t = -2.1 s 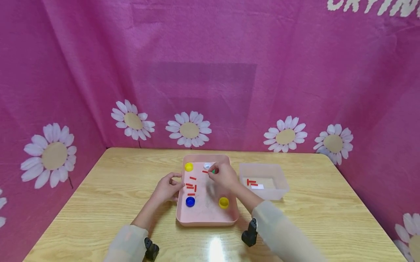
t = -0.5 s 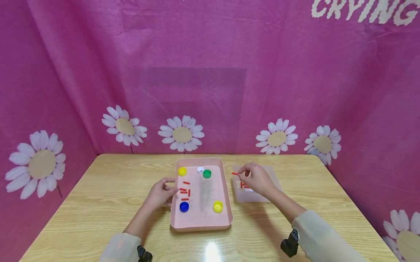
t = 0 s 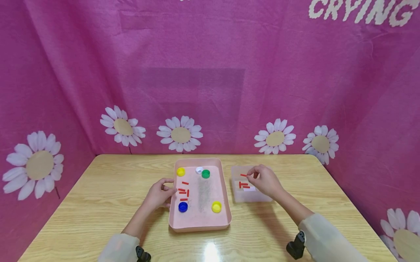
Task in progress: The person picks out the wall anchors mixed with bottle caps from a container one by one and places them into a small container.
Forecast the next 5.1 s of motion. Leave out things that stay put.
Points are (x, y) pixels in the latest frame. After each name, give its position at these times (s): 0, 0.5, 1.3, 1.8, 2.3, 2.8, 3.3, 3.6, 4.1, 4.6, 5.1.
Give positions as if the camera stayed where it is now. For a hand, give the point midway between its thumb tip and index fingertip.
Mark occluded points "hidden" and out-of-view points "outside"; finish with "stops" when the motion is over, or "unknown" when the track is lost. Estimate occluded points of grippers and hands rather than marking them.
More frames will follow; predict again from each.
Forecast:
red wall anchor: (243, 175) (252, 176) (250, 173) (250, 174) (253, 180) stops
right hand: (249, 175) (257, 175) (255, 173) (254, 174) (253, 173) (251, 170) (240, 168) (234, 168) (222, 170) (212, 175) (201, 182)

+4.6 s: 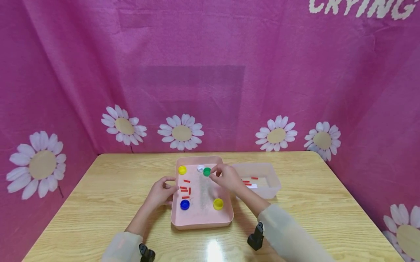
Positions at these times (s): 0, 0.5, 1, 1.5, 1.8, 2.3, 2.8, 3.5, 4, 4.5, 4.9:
red wall anchor: (190, 191) (190, 191) (190, 191) (190, 191) (189, 192) (189, 192) (190, 191) (193, 188) (201, 183) (211, 179) (218, 175)
right hand: (213, 173) (202, 180) (196, 184) (193, 187) (192, 188) (192, 189) (196, 191) (199, 188) (207, 184) (216, 180) (224, 176)

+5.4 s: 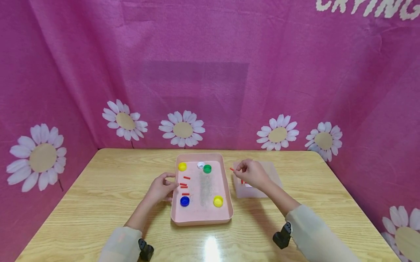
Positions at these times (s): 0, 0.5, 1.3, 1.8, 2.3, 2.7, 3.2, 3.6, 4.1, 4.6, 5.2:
red wall anchor: (232, 170) (249, 170) (253, 173) (252, 174) (251, 173) (250, 174) (256, 180) stops
right hand: (237, 171) (253, 172) (258, 175) (256, 176) (255, 175) (255, 176) (254, 173) (250, 167) (239, 165) (227, 167) (213, 174)

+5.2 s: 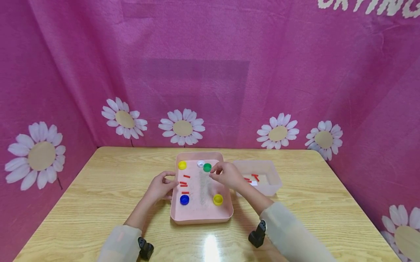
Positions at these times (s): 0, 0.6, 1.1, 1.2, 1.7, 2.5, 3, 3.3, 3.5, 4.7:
red wall anchor: (185, 193) (185, 193) (185, 193) (185, 193) (185, 193) (186, 192) (191, 189) (194, 186) (196, 185) (217, 177)
right hand: (213, 173) (202, 178) (195, 184) (194, 185) (192, 188) (191, 191) (197, 188) (200, 186) (202, 184) (223, 177)

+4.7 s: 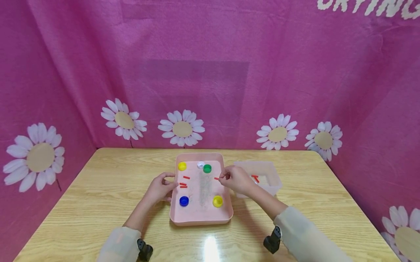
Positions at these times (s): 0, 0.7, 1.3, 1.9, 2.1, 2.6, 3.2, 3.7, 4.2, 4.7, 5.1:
red wall anchor: (217, 178) (235, 171) (250, 173) (253, 176) (256, 185) stops
right hand: (223, 178) (240, 172) (253, 173) (256, 179) (256, 179) (250, 170) (230, 167) (211, 174) (197, 182) (191, 185) (190, 186)

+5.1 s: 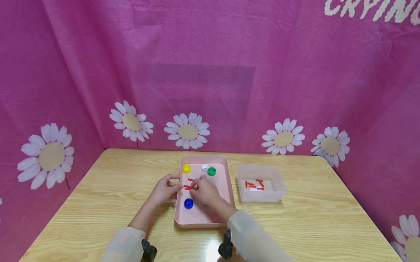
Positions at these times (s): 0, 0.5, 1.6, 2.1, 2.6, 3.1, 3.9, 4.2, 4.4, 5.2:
red wall anchor: (188, 189) (190, 191) (214, 176) (230, 172) (247, 171) (259, 172) (254, 173) (254, 174) (253, 175) (256, 181)
right hand: (194, 188) (198, 188) (220, 176) (235, 172) (252, 172) (263, 173) (259, 174) stops

